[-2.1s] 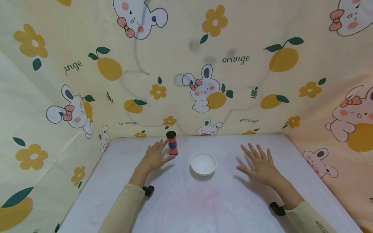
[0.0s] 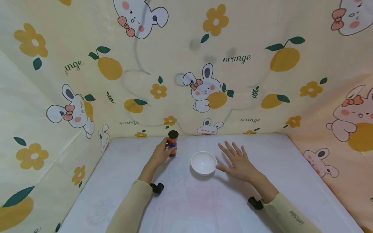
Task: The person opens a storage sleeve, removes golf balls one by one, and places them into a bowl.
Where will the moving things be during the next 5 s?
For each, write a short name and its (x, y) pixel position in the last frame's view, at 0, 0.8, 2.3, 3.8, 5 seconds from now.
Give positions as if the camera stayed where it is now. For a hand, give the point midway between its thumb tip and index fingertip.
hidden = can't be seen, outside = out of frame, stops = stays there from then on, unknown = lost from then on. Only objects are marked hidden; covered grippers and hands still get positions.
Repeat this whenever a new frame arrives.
clear plastic tube: (173, 144) (176, 147) (186, 157) (191, 170) (193, 170)
black tube cap: (173, 135) (185, 139) (200, 154) (206, 172) (208, 169)
orange golf ball: (173, 140) (181, 143) (194, 156) (200, 171) (201, 169)
blue golf ball: (172, 145) (175, 147) (184, 157) (190, 170) (191, 170)
orange golf ball: (173, 151) (171, 151) (177, 160) (183, 170) (183, 170)
left hand: (178, 143) (183, 147) (193, 158) (198, 171) (199, 173)

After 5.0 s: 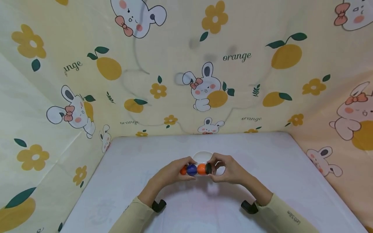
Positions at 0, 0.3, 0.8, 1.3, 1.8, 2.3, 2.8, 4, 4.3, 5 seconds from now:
right hand: (212, 172) (213, 172) (213, 172) (214, 173) (214, 172) (215, 172) (214, 172) (214, 171) (214, 171) (217, 166)

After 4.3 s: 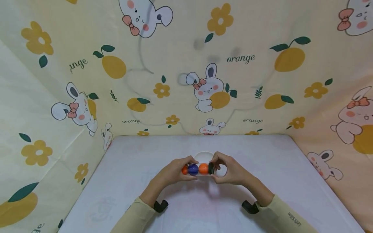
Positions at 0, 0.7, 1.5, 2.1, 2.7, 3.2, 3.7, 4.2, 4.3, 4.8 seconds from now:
black tube cap: (211, 168) (217, 164) (229, 175) (229, 181) (232, 183) stops
right hand: (216, 172) (219, 166) (232, 176) (232, 181) (235, 181) (228, 174) (220, 172) (214, 170) (213, 170) (210, 171)

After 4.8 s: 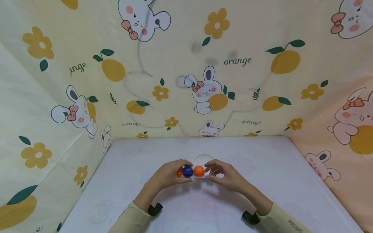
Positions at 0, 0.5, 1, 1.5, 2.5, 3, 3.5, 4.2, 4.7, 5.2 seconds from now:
orange golf ball: (199, 171) (198, 171) (197, 170) (204, 169) (211, 165) (213, 165) (205, 171) stops
blue golf ball: (188, 172) (187, 171) (187, 169) (195, 169) stops
right hand: (209, 172) (207, 172) (206, 171) (207, 171) (213, 167) (214, 166) (215, 165) (214, 166) (210, 168) (208, 170)

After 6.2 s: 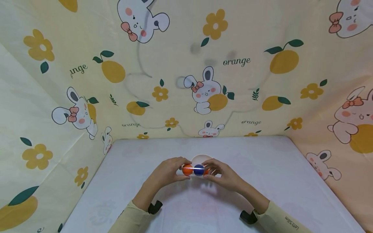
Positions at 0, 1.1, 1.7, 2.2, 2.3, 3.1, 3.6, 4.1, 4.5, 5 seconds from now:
blue golf ball: (199, 170) (206, 169) (209, 166) (211, 165) (211, 165) (206, 165) stops
right hand: (206, 171) (208, 170) (212, 168) (213, 166) (214, 167) (215, 164) (214, 165) (212, 168) (210, 169) (209, 172)

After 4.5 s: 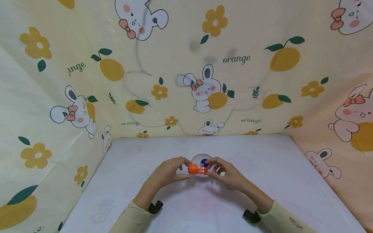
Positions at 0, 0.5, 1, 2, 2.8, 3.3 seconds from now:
orange golf ball: (193, 169) (193, 170) (193, 170) (203, 171) (208, 166) (209, 165)

